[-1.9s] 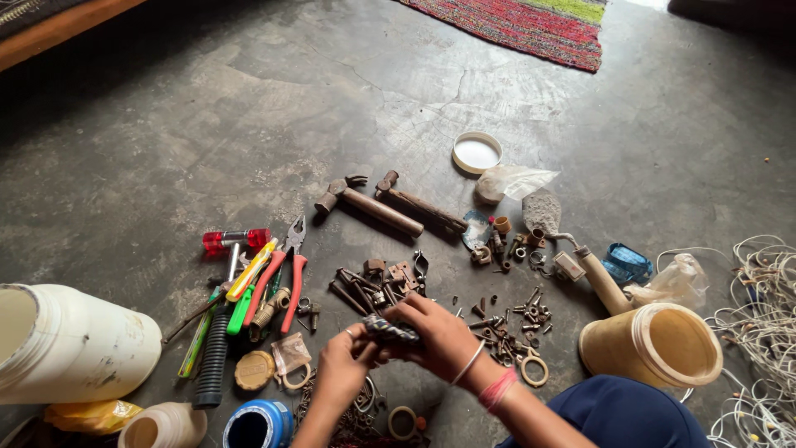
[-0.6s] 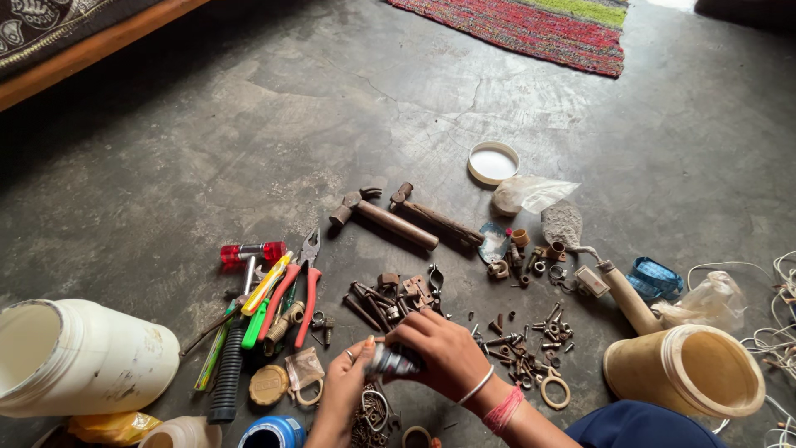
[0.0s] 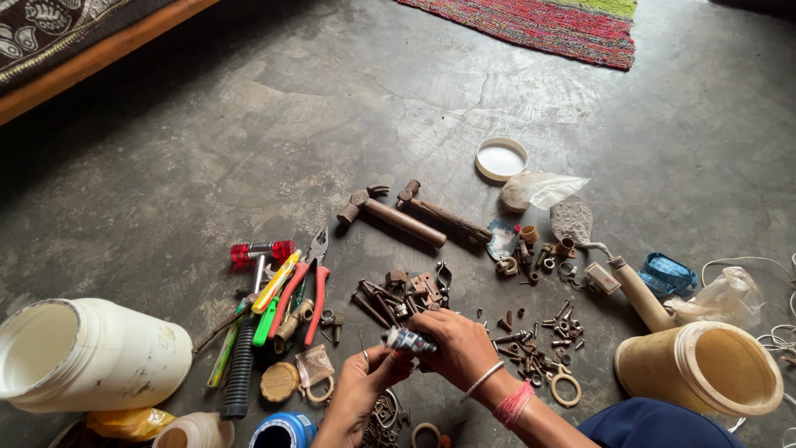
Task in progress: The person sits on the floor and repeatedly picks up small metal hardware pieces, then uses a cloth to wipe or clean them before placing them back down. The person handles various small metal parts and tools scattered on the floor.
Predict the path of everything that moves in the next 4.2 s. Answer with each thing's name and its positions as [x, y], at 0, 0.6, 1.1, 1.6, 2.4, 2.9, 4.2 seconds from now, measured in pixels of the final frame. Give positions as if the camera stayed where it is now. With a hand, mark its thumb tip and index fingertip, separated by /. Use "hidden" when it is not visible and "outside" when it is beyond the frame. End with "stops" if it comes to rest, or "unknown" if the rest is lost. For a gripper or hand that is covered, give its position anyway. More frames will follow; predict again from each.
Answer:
dark patterned cloth: [410, 341] [408, 349] [421, 324] [415, 348] [407, 361] [434, 306] [451, 308]
left hand: [399, 353]/[409, 353] [379, 341]/[386, 346] [368, 343]/[368, 352] [402, 359]/[410, 351] [378, 337]/[384, 365] [380, 353]/[391, 342] [390, 358]/[390, 357]
right hand: [415, 351]/[414, 328] [419, 354]/[411, 332] [425, 332]/[419, 309] [423, 355]/[409, 336] [417, 373]/[416, 351] [424, 317]/[436, 299] [459, 322]/[460, 305]

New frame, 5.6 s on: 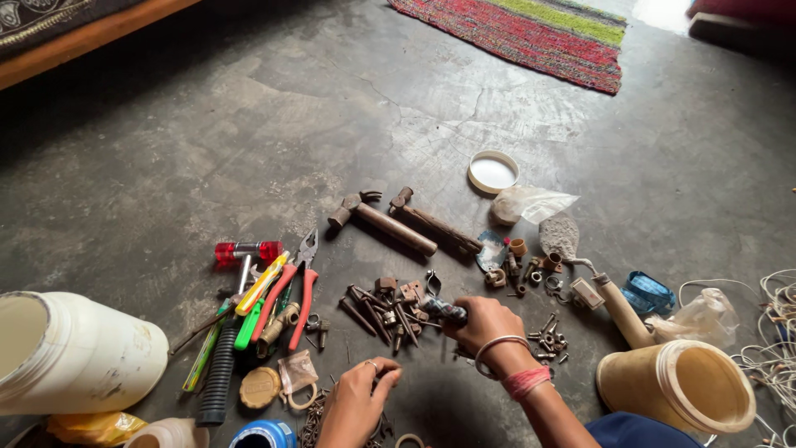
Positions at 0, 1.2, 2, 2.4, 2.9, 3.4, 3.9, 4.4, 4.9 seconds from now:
dark patterned cloth: [444, 311] [419, 372] [468, 351] [470, 340] [474, 338] [469, 342] [489, 341] [465, 362] [462, 362]
thin metal pin: hidden [378, 346] [390, 346] [383, 343] [375, 346] [381, 344] [327, 326] hidden hidden
left hand: [395, 371]/[393, 366] [389, 362]/[402, 363] [381, 351]/[367, 369] [382, 347]/[368, 361] [365, 341]/[355, 353] [379, 346]/[368, 364] [307, 325]/[314, 331] [369, 349]/[357, 367] [365, 346]/[350, 364]
right hand: [446, 326]/[457, 319] [392, 342]/[386, 344] [390, 377]/[398, 363] [387, 374]/[391, 353] [386, 362]/[397, 346] [385, 377]/[387, 351] [400, 349]/[411, 337] [381, 391]/[388, 376] [379, 416]/[366, 377]

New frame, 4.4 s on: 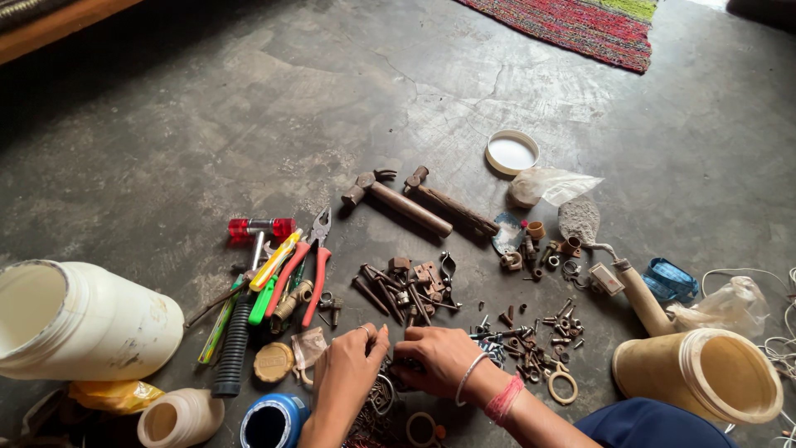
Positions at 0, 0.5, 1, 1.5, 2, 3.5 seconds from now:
dark patterned cloth: [483, 346] [480, 346] [501, 342] [501, 345] [507, 343] [651, 364]
left hand: [385, 329]/[373, 347] [381, 326]/[366, 343] [376, 324]/[368, 332] [375, 327]/[368, 334] [377, 325]/[370, 331] [388, 370]/[380, 349]
right hand: [397, 371]/[404, 357] [395, 395]/[383, 357] [410, 353]/[410, 315] [411, 362]/[410, 307] [412, 362]/[413, 306] [537, 315]/[575, 301]

